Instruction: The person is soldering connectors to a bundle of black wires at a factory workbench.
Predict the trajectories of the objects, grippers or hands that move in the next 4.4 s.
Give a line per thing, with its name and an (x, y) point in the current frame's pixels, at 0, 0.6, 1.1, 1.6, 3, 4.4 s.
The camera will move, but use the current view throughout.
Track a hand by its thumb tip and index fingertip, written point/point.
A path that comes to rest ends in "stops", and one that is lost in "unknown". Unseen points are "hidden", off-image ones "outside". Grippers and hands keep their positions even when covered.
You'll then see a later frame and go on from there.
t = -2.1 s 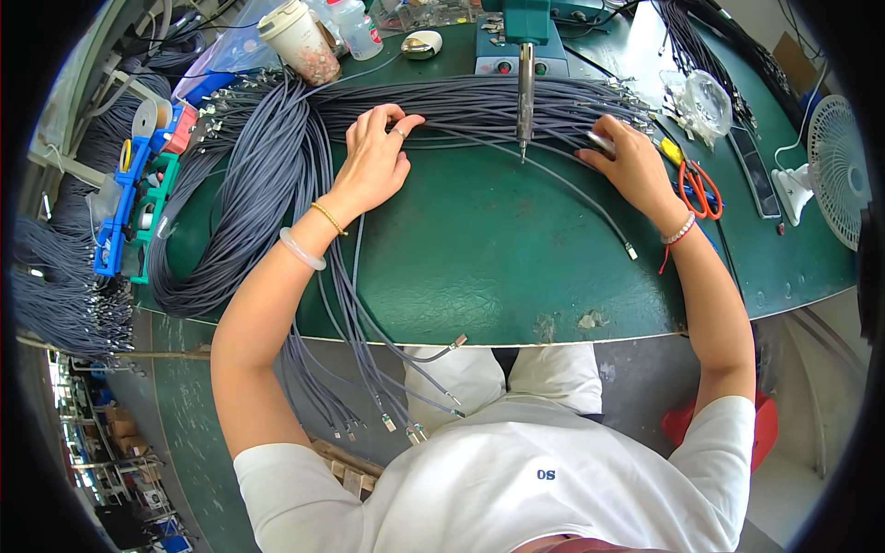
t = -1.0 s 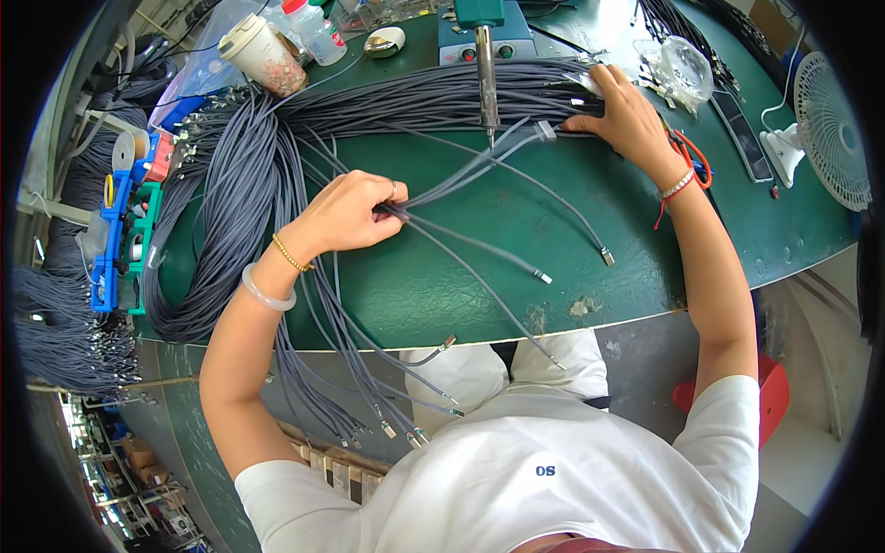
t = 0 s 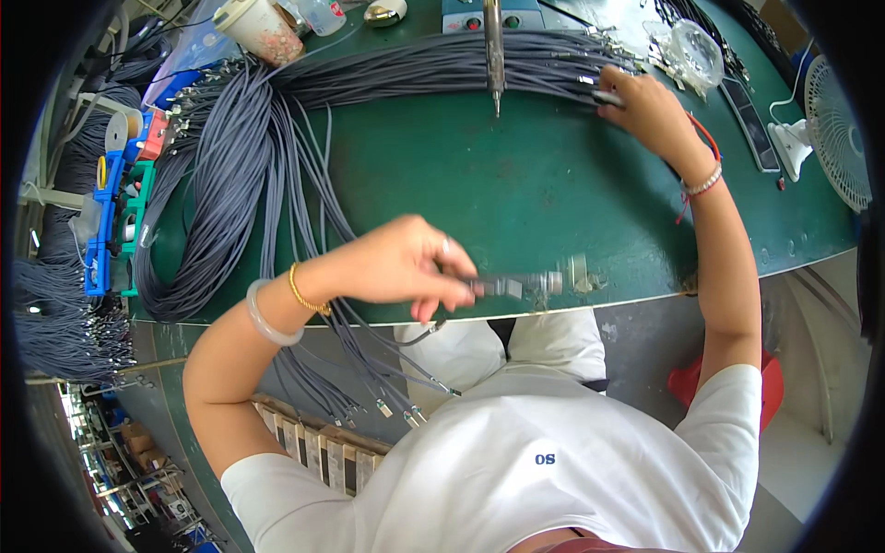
white-handled craft knife: (608, 98) (597, 135) (554, 177) (552, 139) (539, 70) (539, 60)
small bunch of dark cables with connectors: (429, 276) (438, 221) (440, 216) (450, 193) (459, 105) (458, 95)
left hand: (461, 294)/(470, 287) (469, 229)/(467, 230) (474, 225)/(468, 238) (480, 195)/(484, 209) (490, 84)/(489, 86) (486, 70)/(482, 70)
right hand: (601, 104)/(609, 92) (561, 183)/(553, 159) (538, 199)/(522, 177) (531, 165)/(533, 166) (511, 76)/(509, 88) (513, 63)/(512, 74)

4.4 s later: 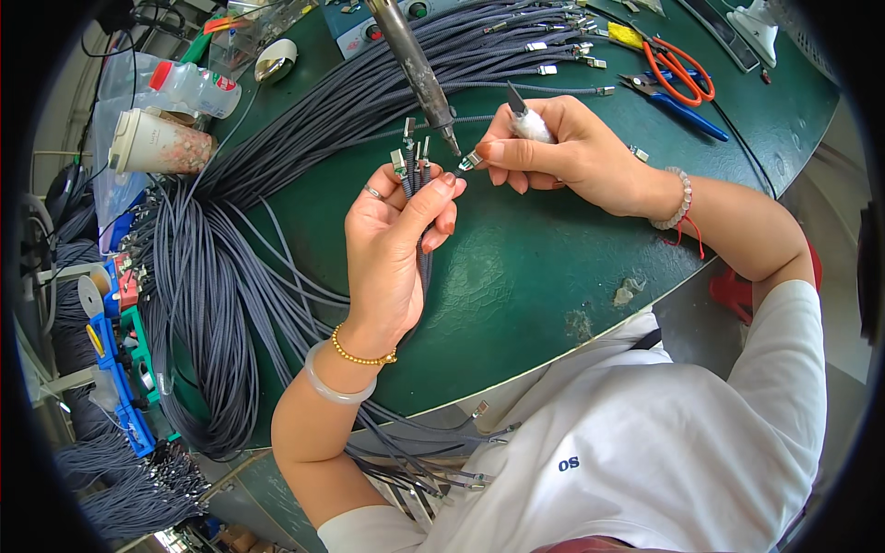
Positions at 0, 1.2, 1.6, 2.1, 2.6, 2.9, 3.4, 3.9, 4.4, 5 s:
white-handled craft knife: (528, 123) (531, 129) (513, 136) (515, 129) (522, 130) (518, 128) (520, 128) (520, 131) (520, 133) (527, 121)
small bunch of dark cables with connectors: (422, 249) (421, 258) (431, 253) (440, 249) (446, 248) (450, 248) (453, 256) (453, 252) stops
left hand: (446, 181)/(437, 175) (441, 183)/(430, 178) (442, 190)/(445, 184) (453, 188)/(457, 182) unknown

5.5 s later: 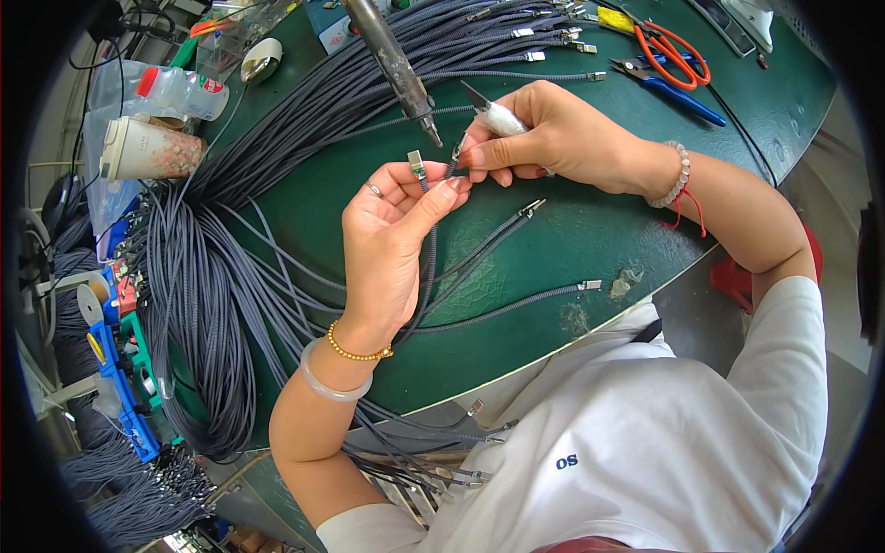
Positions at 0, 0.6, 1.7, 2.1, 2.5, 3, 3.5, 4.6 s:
white-handled craft knife: (501, 119) (503, 128) (512, 132) (534, 123) (525, 102) (505, 159) (479, 166) hidden
small bunch of dark cables with connectors: (431, 253) (430, 254) (442, 255) (448, 261) (433, 257) (399, 282) stops
left hand: (449, 183)/(443, 168) (450, 182)/(449, 170) (458, 173)/(470, 167) (467, 177)/(474, 169) (457, 176)/(461, 169) (418, 191)/(434, 183) stops
right hand: (467, 160)/(468, 165) (476, 166)/(472, 169) (496, 161)/(497, 160) (508, 163)/(506, 169) (483, 129)/(488, 142) (477, 142)/(472, 167) (468, 179)/(479, 172) unknown

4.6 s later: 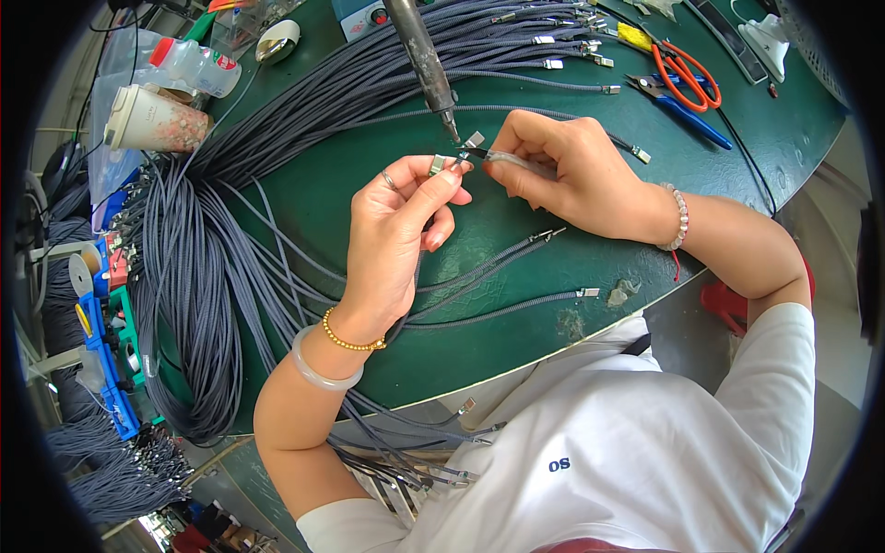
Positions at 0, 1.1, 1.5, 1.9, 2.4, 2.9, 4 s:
white-handled craft knife: hidden (509, 167) (523, 138) (524, 143) (543, 117) stops
small bunch of dark cables with connectors: (419, 263) (424, 268) (426, 267) (439, 267) (443, 261) (443, 259) (449, 254)
left hand: (450, 172)/(461, 173) (460, 178)/(467, 177) (471, 186)/(466, 181) (476, 177)/(485, 179) (477, 172)/(487, 171) (476, 173)/(483, 169) (485, 175)/(492, 168)

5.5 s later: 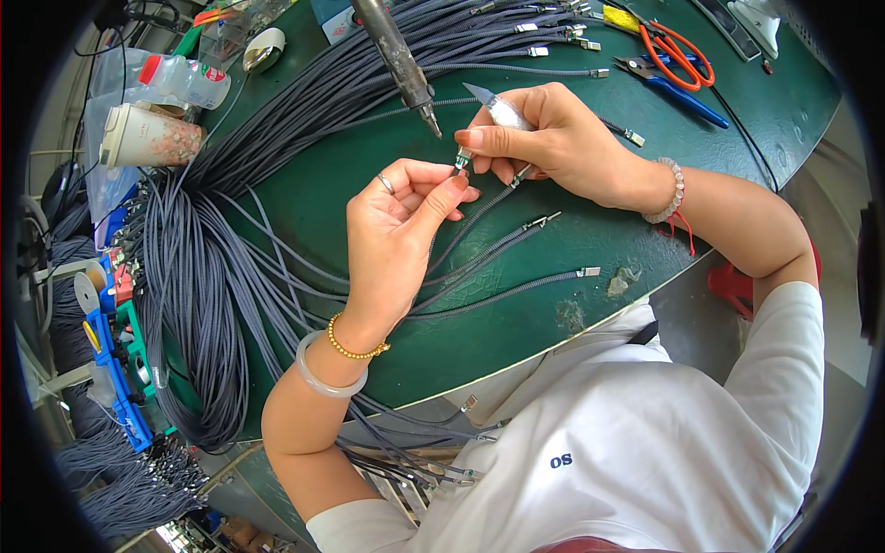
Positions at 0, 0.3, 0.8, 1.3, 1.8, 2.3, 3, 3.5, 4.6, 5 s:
white-handled craft knife: (505, 113) (503, 112) (507, 110) (498, 114) (493, 114) (494, 112) (497, 115) (500, 116) (496, 115) (530, 180)
small bunch of dark cables with connectors: (429, 274) (427, 274) (422, 279) (413, 286) (409, 288) (410, 287) (406, 291) (405, 291) (409, 285) (418, 315)
left hand: (458, 181)/(457, 178) (461, 184)/(455, 175) (444, 179)/(434, 163) (421, 176)/(415, 167) (414, 177)/(408, 168) (413, 176)/(407, 166) (417, 178)/(410, 167) (417, 179)/(412, 164) (417, 175)/(413, 162) (441, 257)/(433, 246)
right hand: (463, 135)/(476, 162) (461, 136)/(474, 160) (460, 131)/(479, 157) (449, 134)/(457, 163) (448, 136)/(449, 161) (447, 137)/(449, 163) (450, 141)/(454, 164) (452, 140)/(453, 164) (452, 140)/(457, 163) (472, 219)/(479, 228)

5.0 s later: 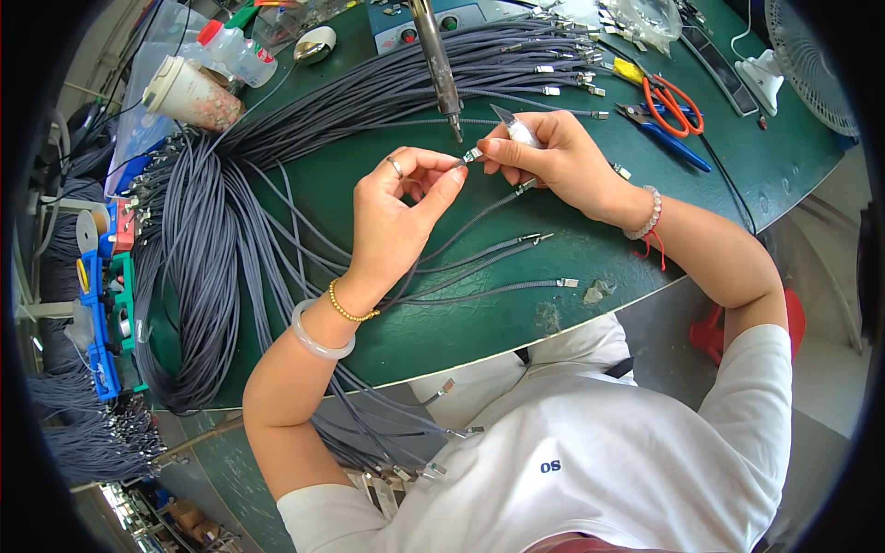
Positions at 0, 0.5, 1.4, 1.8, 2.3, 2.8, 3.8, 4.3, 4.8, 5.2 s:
white-handled craft knife: (521, 133) (575, 217) (642, 237) (648, 239) (639, 163) (626, 70) (655, 59) (637, 84) (623, 395) (517, 424)
small bunch of dark cables with connectors: (418, 274) (423, 321) (310, 434) (333, 378) stops
small bunch of dark cables with connectors: hidden hidden hidden hidden (345, 215) (368, 207) (454, 294) (506, 406) (515, 371) (467, 393)
left hand: (460, 176)/(455, 171) (468, 390)/(453, 355) (353, 512)/(347, 501) (353, 397)/(344, 378) (343, 225)/(336, 202) (369, 220)/(361, 206) (474, 306)/(466, 279) (516, 414)/(537, 406) (506, 369)/(521, 363) (465, 383)/(473, 377)
right hand: (486, 147)/(487, 163) (545, 240)/(535, 246) (629, 264)/(643, 233) (626, 273)/(648, 239) (615, 181)/(633, 149) (614, 156)/(634, 62) (628, 111)/(653, 42) (610, 130)/(635, 67) (594, 385)/(591, 377) (532, 407)/(508, 398)

